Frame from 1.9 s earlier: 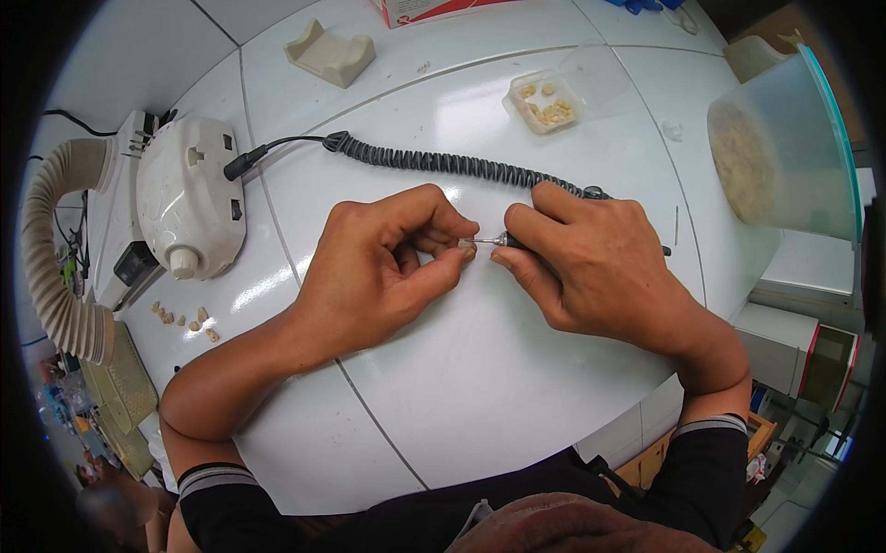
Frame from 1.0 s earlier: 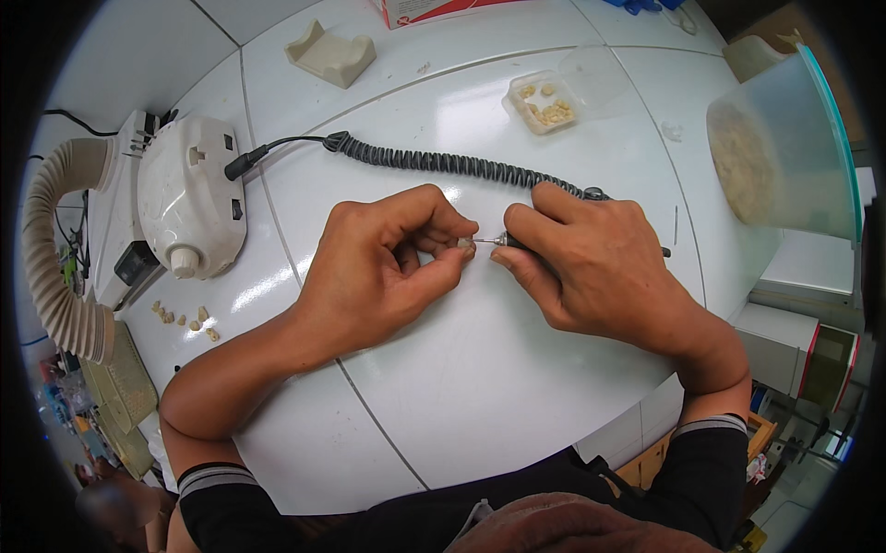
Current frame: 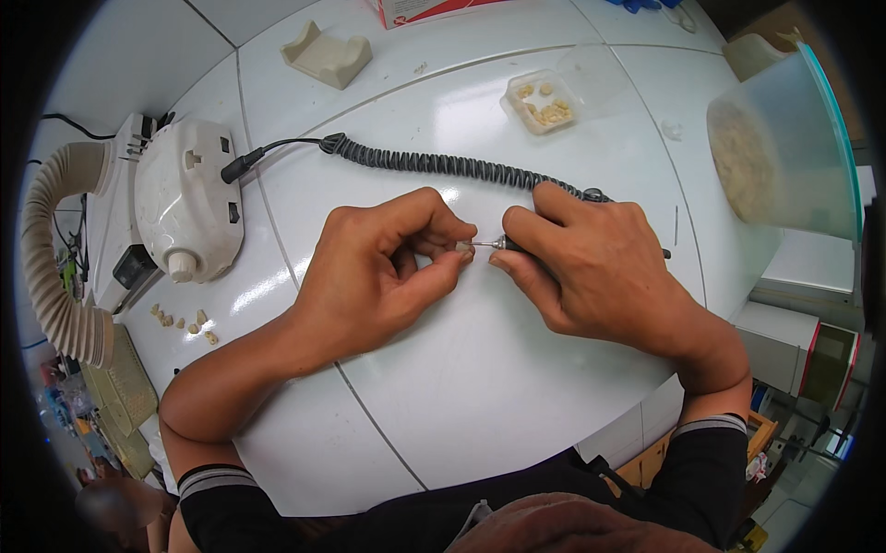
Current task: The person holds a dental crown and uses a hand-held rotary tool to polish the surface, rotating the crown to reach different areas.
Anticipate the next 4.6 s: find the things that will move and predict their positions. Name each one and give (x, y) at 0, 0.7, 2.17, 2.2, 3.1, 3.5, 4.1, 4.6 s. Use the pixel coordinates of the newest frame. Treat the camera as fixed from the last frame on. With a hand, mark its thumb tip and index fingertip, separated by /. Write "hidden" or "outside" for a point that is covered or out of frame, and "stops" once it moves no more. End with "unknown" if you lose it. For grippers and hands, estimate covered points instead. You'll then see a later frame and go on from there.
small ivory dental crown: (464, 247) (455, 224) (446, 217) (448, 217) (454, 229) (457, 235) (452, 234) (450, 232)
black rotary handpiece with coiled cord: (519, 246) (544, 232) (544, 234) (545, 235) (538, 238) stops
left hand: (455, 259)/(460, 243) (431, 243)/(459, 220) (436, 230)/(442, 206) (438, 229)/(443, 205) (456, 249)/(454, 218) (460, 252)/(449, 227) (448, 247)/(457, 227) (446, 249)/(455, 227)
right hand: (504, 257)/(531, 244) (520, 245)/(545, 233) (519, 249)/(547, 234) (519, 249)/(547, 234) (510, 253)/(547, 240) (508, 256)/(545, 243) stops

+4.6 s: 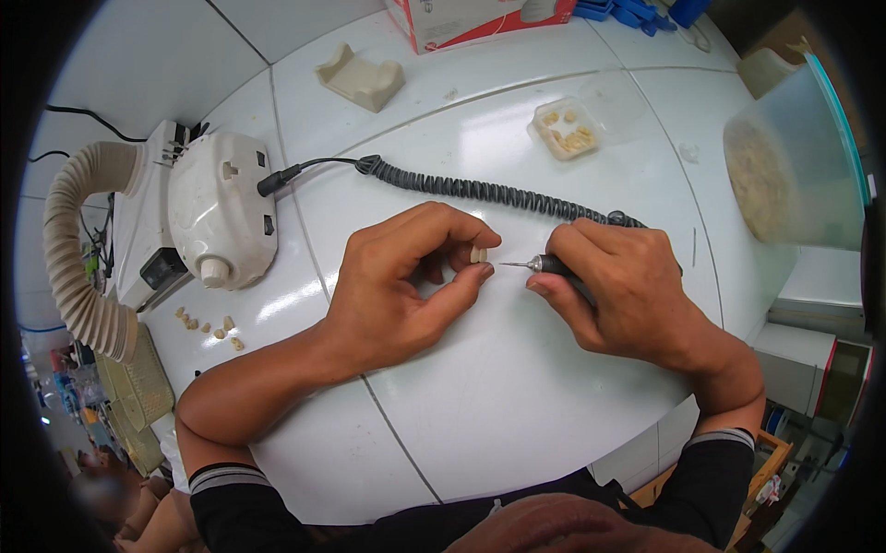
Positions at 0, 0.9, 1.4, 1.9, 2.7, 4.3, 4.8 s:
black rotary handpiece with coiled cord: (558, 267) (564, 269) (561, 269) (561, 267) (555, 267) (540, 264) (540, 265)

